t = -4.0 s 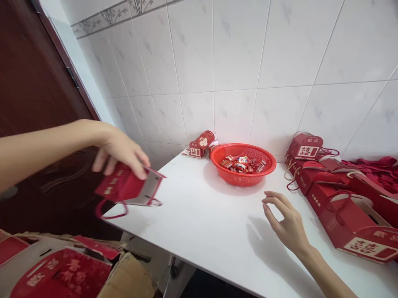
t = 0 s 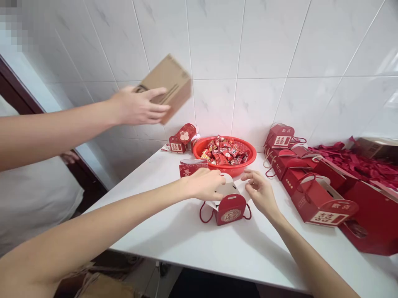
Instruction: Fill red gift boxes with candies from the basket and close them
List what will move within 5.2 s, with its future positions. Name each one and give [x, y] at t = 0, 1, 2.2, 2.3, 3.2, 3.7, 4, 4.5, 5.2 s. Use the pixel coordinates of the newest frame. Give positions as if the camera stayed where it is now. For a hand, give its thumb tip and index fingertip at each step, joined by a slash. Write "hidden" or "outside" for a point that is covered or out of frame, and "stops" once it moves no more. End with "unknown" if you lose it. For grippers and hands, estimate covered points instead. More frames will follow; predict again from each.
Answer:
red gift box with round gold emblem and cord handles: [228, 205] [228, 191] stops
left hand: [225, 197]/[220, 189] [220, 175]/[217, 175] [227, 155]/[227, 147] [229, 155]/[228, 145] [224, 149]/[225, 146] [222, 145]/[221, 146] [224, 150]/[221, 143] [224, 148]/[227, 145] [228, 148]/[227, 146]
right hand: [247, 186]/[241, 182] [232, 202]/[235, 179] [234, 153]/[232, 146] [235, 153]/[234, 145] [237, 142]/[238, 140] [223, 168]/[224, 162] [231, 151]/[229, 146] [227, 142]/[223, 139] [230, 170]/[227, 164]

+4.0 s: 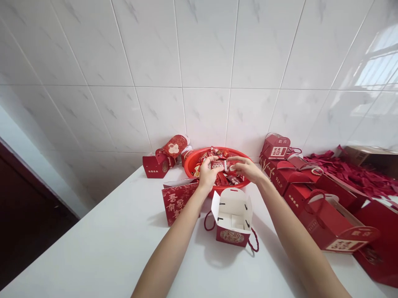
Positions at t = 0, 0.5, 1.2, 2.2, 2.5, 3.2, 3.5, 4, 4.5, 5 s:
handful of red wrapped candies: [218, 166] [223, 167] [224, 169] [220, 166] [223, 165] [224, 165] [228, 166] [238, 167] [240, 176] [234, 219]
left hand: [223, 167]/[218, 159] [223, 166]/[226, 162] [227, 165]/[226, 163] [224, 166]/[222, 154] [224, 165]/[224, 159] [230, 165]/[228, 159] [236, 164]/[236, 166] [246, 160]/[245, 164] [244, 175]/[242, 183] [238, 196]/[240, 192]
right hand: [230, 168]/[227, 161] [227, 160]/[222, 155] [229, 188]/[225, 180] [234, 157]/[237, 157] [233, 160]/[236, 159] [229, 154]/[227, 162] [229, 154]/[225, 160] [242, 148]/[238, 152] [244, 149]/[242, 153] [246, 155]/[245, 160]

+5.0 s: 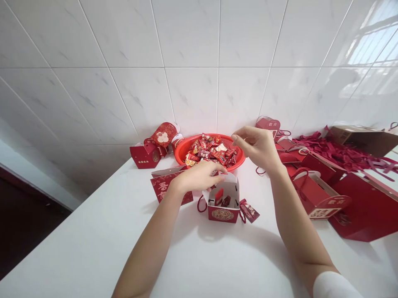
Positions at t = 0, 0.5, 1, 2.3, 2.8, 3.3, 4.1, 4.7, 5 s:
dark red candy packet: [250, 212] [250, 212] [247, 161] hidden hidden hidden hidden hidden hidden
left hand: [226, 178]/[228, 175] [219, 178]/[226, 172] [214, 178]/[219, 169] unknown
right hand: [232, 137]/[232, 143] [247, 202]/[246, 194] [244, 165]/[243, 164] unknown

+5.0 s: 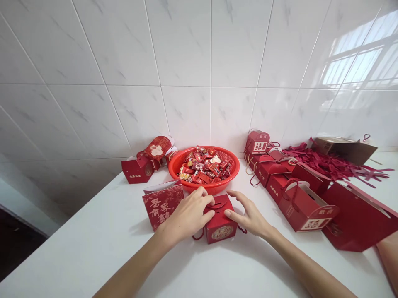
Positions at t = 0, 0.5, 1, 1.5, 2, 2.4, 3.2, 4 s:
red gift box with round gold emblem and cord handles: [220, 219] [221, 219] [220, 221] [229, 220] [222, 211] [232, 206] [246, 203] [246, 204]
left hand: [213, 210]/[213, 211] [214, 213]/[215, 210] [216, 205]/[220, 197] [230, 211]/[231, 179] [221, 200]/[216, 176] [228, 205]/[231, 189] [239, 224]/[226, 199] [248, 235]/[239, 204]
right hand: [224, 210]/[224, 194] [230, 202]/[239, 212] [227, 214]/[224, 210] [217, 196]/[221, 201] [221, 184]/[232, 190] [229, 170]/[238, 175] [262, 157]/[267, 163] [255, 170]/[255, 167]

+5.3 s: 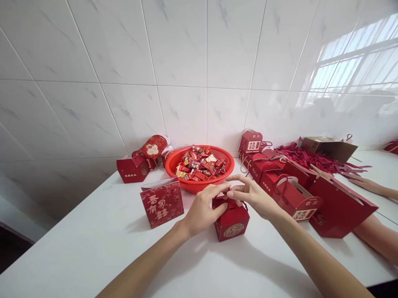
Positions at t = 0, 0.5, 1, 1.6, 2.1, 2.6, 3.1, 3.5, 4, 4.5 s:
red gift box with round gold emblem and cord handles: [231, 219] [234, 216] [240, 190] [259, 146] [257, 148] [256, 147] [256, 145] [255, 149] stops
red floral gift box with gold characters: [162, 204] [162, 204] [162, 204] [162, 204] [162, 204] [162, 204] [162, 204] [162, 204] [162, 204] [170, 206]
left hand: [226, 203]/[233, 186] [233, 213]/[227, 185] [226, 204]/[220, 184] [227, 230]/[235, 228] [226, 232]/[236, 232] [226, 232]/[236, 233] [225, 233]/[236, 234] [226, 232]/[237, 233] [237, 253]/[246, 253] [242, 264]/[250, 268]
right hand: [227, 193]/[225, 183] [231, 189]/[233, 178] [245, 160]/[247, 156] [259, 128]/[258, 127] [257, 130]/[256, 129] unknown

